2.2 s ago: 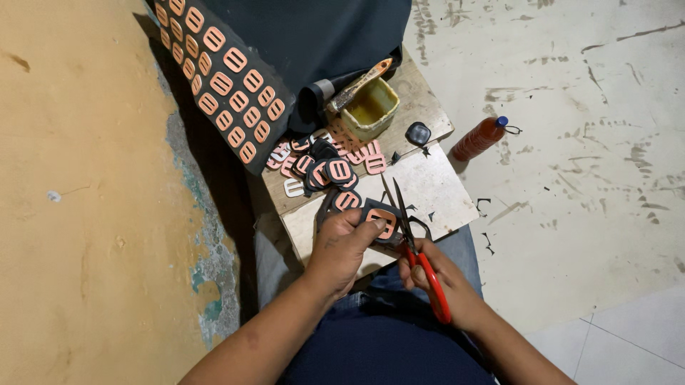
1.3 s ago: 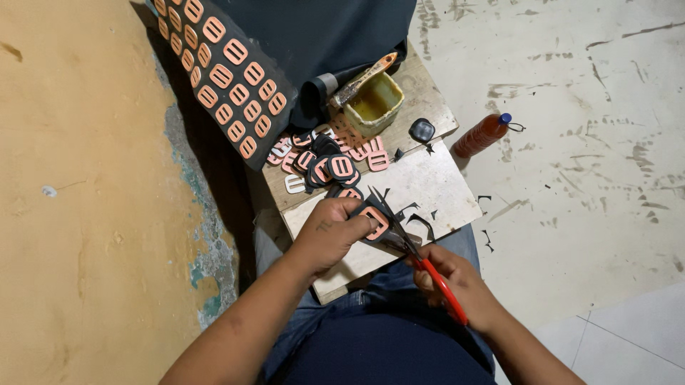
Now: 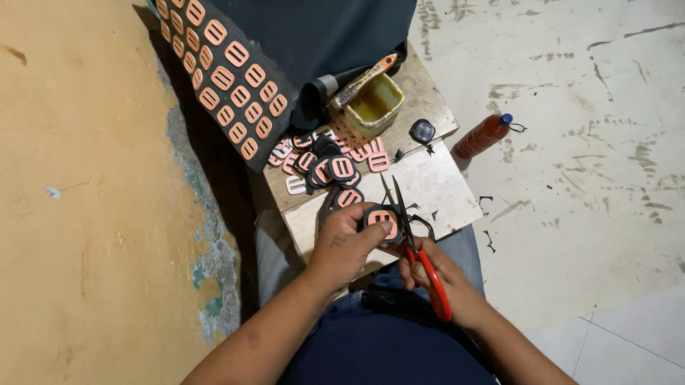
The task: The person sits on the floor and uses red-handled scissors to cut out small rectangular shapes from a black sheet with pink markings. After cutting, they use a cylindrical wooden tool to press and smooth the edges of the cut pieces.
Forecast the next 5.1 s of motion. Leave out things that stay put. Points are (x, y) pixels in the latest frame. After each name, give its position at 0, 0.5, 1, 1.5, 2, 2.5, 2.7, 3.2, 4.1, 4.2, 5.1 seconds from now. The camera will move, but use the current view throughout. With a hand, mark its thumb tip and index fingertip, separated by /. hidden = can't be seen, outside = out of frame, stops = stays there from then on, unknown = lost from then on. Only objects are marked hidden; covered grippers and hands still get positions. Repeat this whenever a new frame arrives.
red-handled scissors: (412, 248) (417, 255) (434, 210) (430, 196) stops
wooden-handled hammer: (390, 246) (390, 246) (390, 246) (390, 246) (390, 246) (390, 246) (390, 246) (365, 226) (339, 181) (334, 164) (269, 194)
pink buckle on black backing: (382, 224) (375, 225) (358, 218) (355, 235) (358, 253) (340, 256) (339, 259) (301, 225) (300, 210) stops
left hand: (387, 225)/(395, 222) (379, 227)/(386, 225) (362, 219)/(361, 206) (365, 238)/(359, 227) (363, 253)/(365, 250) (344, 254)/(352, 248) (345, 256)/(350, 252) (301, 227)/(297, 216) (299, 206)/(298, 199) stops
right hand: (413, 263)/(397, 249) (421, 268)/(412, 266) (436, 226)/(446, 206) (433, 209)/(443, 194) (380, 244)/(376, 242) (364, 243)/(354, 235) (353, 250)/(351, 240) (390, 252)/(385, 212) (334, 201)/(340, 191) (337, 175)/(336, 175) (298, 211)/(302, 191)

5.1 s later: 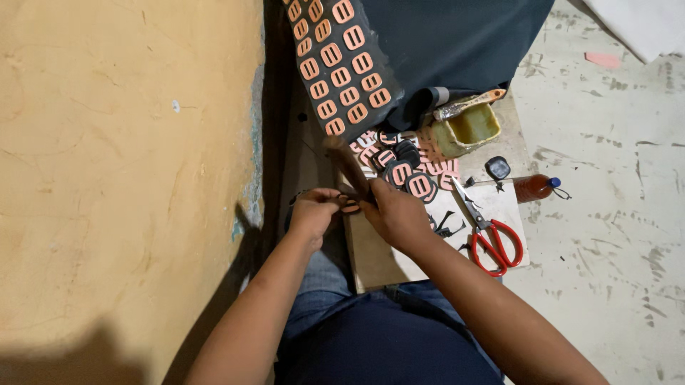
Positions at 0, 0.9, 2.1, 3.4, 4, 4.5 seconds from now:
wooden-handled hammer: (358, 178) (362, 177) (370, 167) (376, 167) stops

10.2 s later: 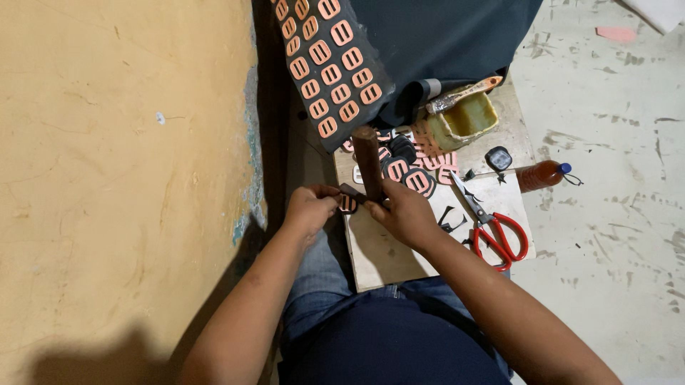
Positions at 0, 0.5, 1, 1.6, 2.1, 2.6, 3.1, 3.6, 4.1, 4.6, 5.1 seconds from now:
wooden-handled hammer: (370, 170) (361, 179) (363, 163) (362, 166) (364, 163) (360, 164) (357, 162) (363, 164) (413, 173) (420, 226) (415, 215)
left hand: (346, 189)/(346, 187) (348, 188)/(343, 186) (342, 192)/(339, 194) (342, 197)/(340, 194) (343, 197)/(340, 194) (344, 196)/(338, 194) (345, 196)/(338, 194) (344, 195)/(341, 194) (352, 193)/(328, 148) (348, 191)/(338, 197) (347, 196)/(337, 194)
right hand: (362, 203)/(370, 185) (363, 205)/(372, 192) (362, 199)/(364, 181) (363, 202)/(366, 184) (361, 200)/(366, 183) (361, 198)/(369, 183) (361, 198)/(360, 176) (367, 203)/(371, 185) (387, 189)/(390, 178) (397, 217)/(379, 183) (417, 211)/(407, 176)

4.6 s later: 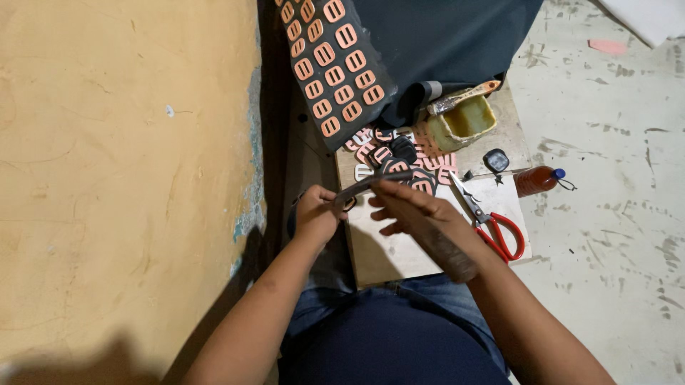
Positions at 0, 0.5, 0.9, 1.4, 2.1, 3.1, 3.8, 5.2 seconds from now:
wooden-handled hammer: (420, 225) (415, 213) (385, 213) (382, 211) (384, 213) (387, 213) (383, 209) (403, 243)
pink buckle on black backing: (347, 202) (347, 200) (348, 202) (345, 199) (340, 195) (344, 199) (340, 197) (352, 184)
left hand: (348, 191)/(339, 197) (347, 196)/(337, 193) (346, 197)/(340, 196) (344, 192)/(342, 181) (341, 189)/(340, 176) (347, 188)/(342, 187) (341, 190)/(335, 186) (352, 175)/(348, 172)
right hand: (398, 215)/(380, 182) (418, 208)/(408, 175) (366, 214)/(372, 197) (365, 213)/(367, 195) (363, 210)/(368, 190) (371, 216)/(378, 188) (363, 206)/(376, 192) (391, 249)/(388, 247)

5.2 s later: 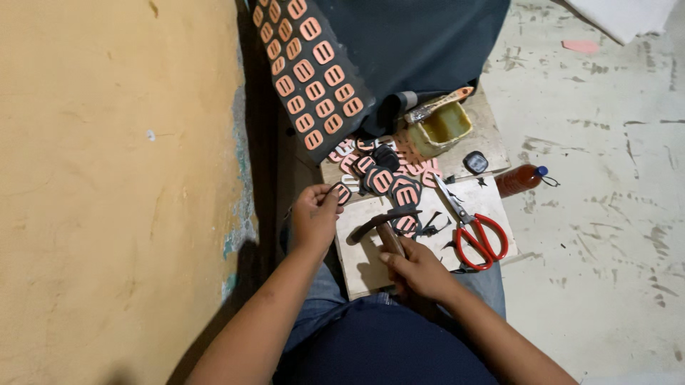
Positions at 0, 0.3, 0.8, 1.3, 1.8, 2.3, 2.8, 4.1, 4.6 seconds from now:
wooden-handled hammer: (393, 249) (394, 249) (388, 250) (386, 250) (384, 251) (385, 249) (413, 248) (331, 176) (332, 166)
pink buckle on black backing: (339, 194) (376, 152) (379, 146) (379, 144) (377, 151) (374, 158) (371, 165) stops
pink buckle on black backing: (381, 182) (381, 182) (381, 182) (381, 182) (383, 182) (378, 174) (331, 203) stops
left hand: (339, 185)/(335, 183) (372, 145)/(366, 137) (384, 154)/(377, 136) (383, 140)/(374, 134) (381, 168)/(381, 155) (380, 182)/(374, 173) (329, 196)/(329, 195) stops
right hand: (381, 256)/(379, 253) (379, 255)/(382, 254) (376, 255)/(378, 253) (373, 256)/(376, 257) (372, 257)/(379, 260) (373, 257)/(378, 258) (430, 243)/(393, 225) (343, 203)/(349, 189) (344, 198)/(348, 184)

